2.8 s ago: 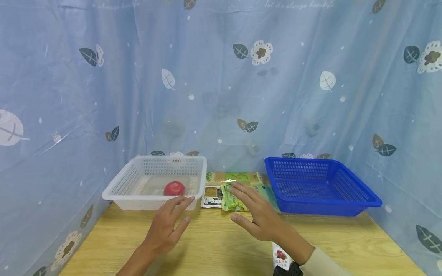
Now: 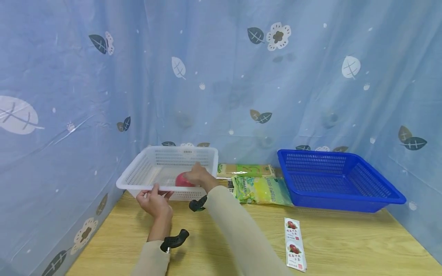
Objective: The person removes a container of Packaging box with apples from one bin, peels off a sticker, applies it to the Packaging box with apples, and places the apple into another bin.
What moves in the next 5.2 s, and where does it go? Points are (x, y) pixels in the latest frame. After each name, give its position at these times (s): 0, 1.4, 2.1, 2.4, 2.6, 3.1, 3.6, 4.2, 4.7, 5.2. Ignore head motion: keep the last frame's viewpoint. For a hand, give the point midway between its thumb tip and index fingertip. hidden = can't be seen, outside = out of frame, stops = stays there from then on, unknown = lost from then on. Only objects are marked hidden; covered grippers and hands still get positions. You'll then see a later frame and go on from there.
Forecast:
clear plastic box with a red apple: (176, 177) (178, 174) (177, 166) (180, 162) (181, 160) (189, 160) (195, 167) (209, 181) (223, 196) (240, 211)
right hand: (188, 175) (191, 162) (195, 155) (197, 153) (199, 152) (206, 152) (216, 158) (230, 171) (246, 189) (263, 204)

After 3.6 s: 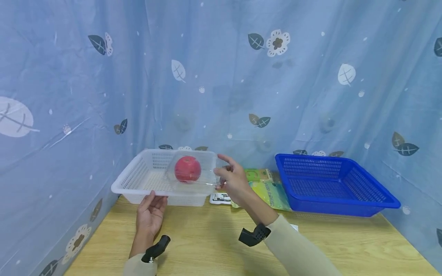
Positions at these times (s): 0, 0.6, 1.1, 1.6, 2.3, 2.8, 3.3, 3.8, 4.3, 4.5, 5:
clear plastic box with a red apple: (195, 171) (209, 185) (223, 200) (240, 216) (244, 230) stops
left hand: (153, 194) (153, 193) (153, 195) (153, 195) (155, 195) (185, 208) (212, 215) (218, 217) stops
right hand: (217, 162) (231, 175) (247, 193) (263, 208) (266, 221) (267, 221) (286, 217) (291, 225) (290, 230) stops

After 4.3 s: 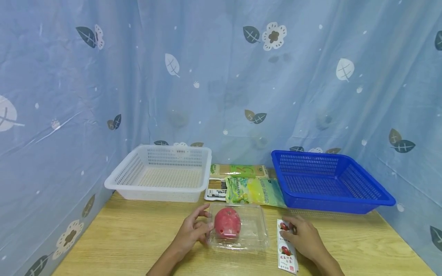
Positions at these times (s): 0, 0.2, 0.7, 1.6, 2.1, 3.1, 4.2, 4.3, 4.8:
white fruit label sticker: (284, 230) (283, 230) (283, 230) (284, 230) (285, 229) (283, 224) (239, 216) (239, 216) (237, 219)
right hand: (283, 227) (283, 227) (283, 230) (290, 231) (292, 231) (289, 218) (240, 210) (240, 211) (238, 214)

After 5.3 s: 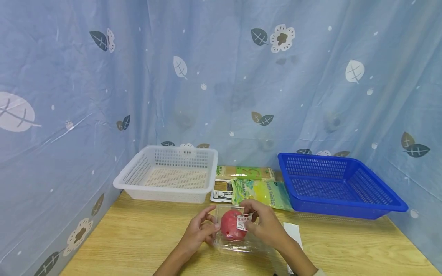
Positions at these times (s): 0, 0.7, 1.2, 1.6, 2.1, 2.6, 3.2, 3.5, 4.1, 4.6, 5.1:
clear plastic box with a red apple: (242, 228) (242, 228) (242, 228) (242, 228) (244, 228) (245, 227) (245, 228) (246, 227) (248, 228) (260, 210) (281, 189)
white fruit label sticker: (244, 221) (243, 218) (243, 219) (243, 218) (244, 218) (244, 218) (244, 218) (246, 218) (247, 218) (258, 199) (279, 178)
left hand: (218, 217) (218, 217) (218, 216) (218, 216) (219, 216) (219, 216) (220, 218) (221, 219) (223, 219) (233, 203) (253, 181)
right hand: (244, 217) (249, 211) (247, 213) (249, 210) (265, 199) (293, 188) (350, 189) (368, 203) (368, 208) stops

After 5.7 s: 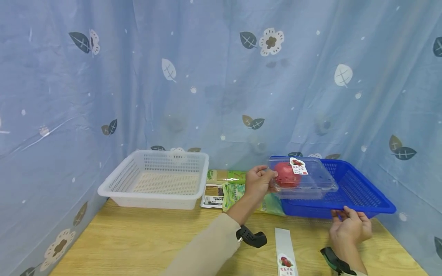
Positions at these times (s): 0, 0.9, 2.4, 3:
clear plastic box with a red apple: (301, 177) (316, 187) (310, 191) (309, 194)
white fruit label sticker: (298, 166) (318, 177) (311, 185) (307, 189)
left hand: (274, 169) (297, 176) (297, 188) (288, 193)

